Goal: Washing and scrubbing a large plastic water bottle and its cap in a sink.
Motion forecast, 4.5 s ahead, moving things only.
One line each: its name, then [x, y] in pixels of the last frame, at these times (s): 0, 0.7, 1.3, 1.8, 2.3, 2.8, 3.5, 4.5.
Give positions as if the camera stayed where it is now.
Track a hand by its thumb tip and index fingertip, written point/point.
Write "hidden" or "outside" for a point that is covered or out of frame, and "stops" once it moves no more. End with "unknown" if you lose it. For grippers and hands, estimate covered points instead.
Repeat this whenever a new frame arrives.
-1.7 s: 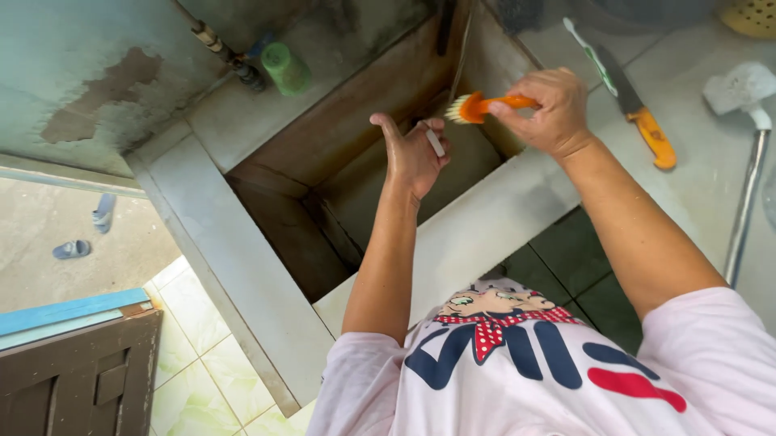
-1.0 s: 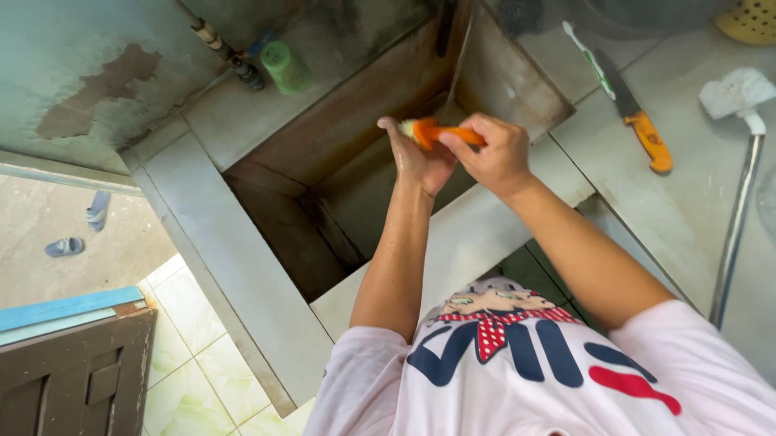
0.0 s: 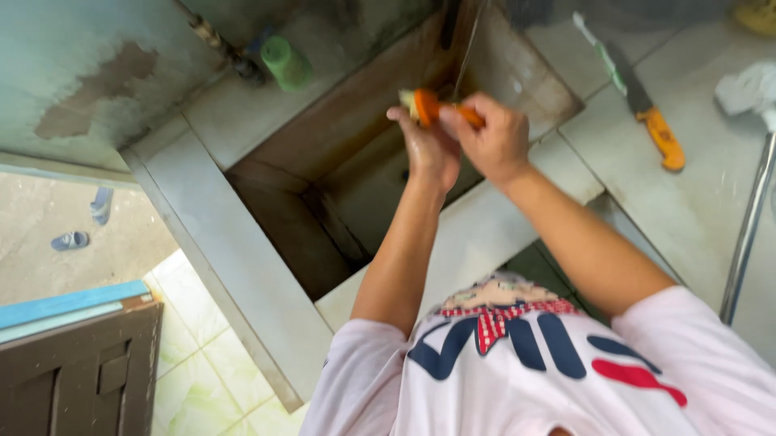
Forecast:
orange scrub brush: [440, 110] [456, 133] [476, 97] [463, 111] [457, 105] [481, 96] [502, 82] [493, 88]
left hand: [383, 117]/[432, 112] [360, 107]/[426, 120] [374, 117]/[425, 99] [385, 126]/[425, 99] [409, 87]/[427, 78] [419, 68]/[472, 53] [459, 49]/[487, 47] [451, 102]/[453, 114]
right hand: [443, 111]/[463, 115] [463, 129]/[483, 119] [477, 107]/[492, 103] [465, 113]/[480, 106] [467, 109]/[483, 117] [481, 102]/[501, 102] [502, 88]/[521, 89] [494, 91]/[511, 91]

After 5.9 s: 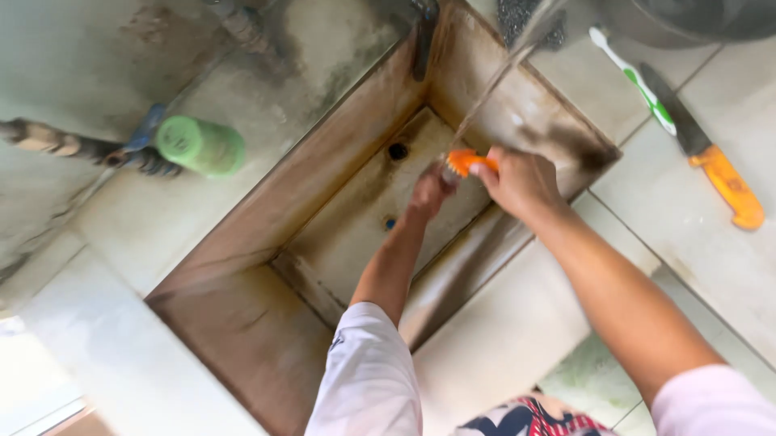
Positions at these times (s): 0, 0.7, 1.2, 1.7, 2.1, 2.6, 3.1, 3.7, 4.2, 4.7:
orange scrub brush: [470, 163] [442, 170] [547, 86] outside outside hidden hidden hidden hidden hidden
white bottle cap: [449, 176] hidden hidden [402, 118] [435, 132] [434, 134] [432, 135] [444, 141] [418, 149] [440, 143]
left hand: [442, 163]/[454, 167] [394, 137]/[435, 135] [410, 84]/[430, 101] [398, 135]/[383, 112] [435, 135]/[426, 127] [417, 128]/[427, 125] [426, 140]/[423, 129] [435, 143]/[433, 125] [415, 141]/[415, 133] [429, 145]/[429, 135]
right hand: [471, 168]/[490, 167] [449, 181]/[462, 170] outside [401, 116]/[393, 118] [446, 135]/[430, 124] [421, 118]/[414, 145] [439, 138]/[432, 125] [460, 161]/[454, 137] [437, 159]/[430, 138] [457, 151]/[453, 135]

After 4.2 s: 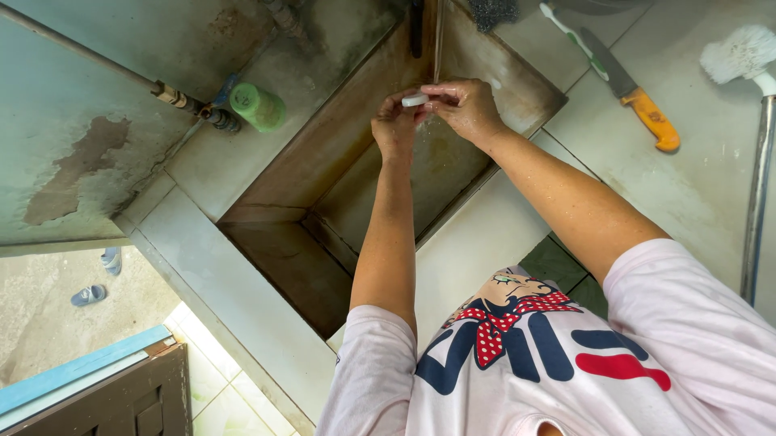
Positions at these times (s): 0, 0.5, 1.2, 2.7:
white bottle cap: [415, 101] [432, 96] [475, 114] outside
left hand: [414, 97]/[414, 91] [425, 99]/[425, 92] [480, 121]/[483, 116] outside
right hand: [427, 105]/[422, 89] [444, 100]/[441, 89] [478, 121]/[486, 111] outside

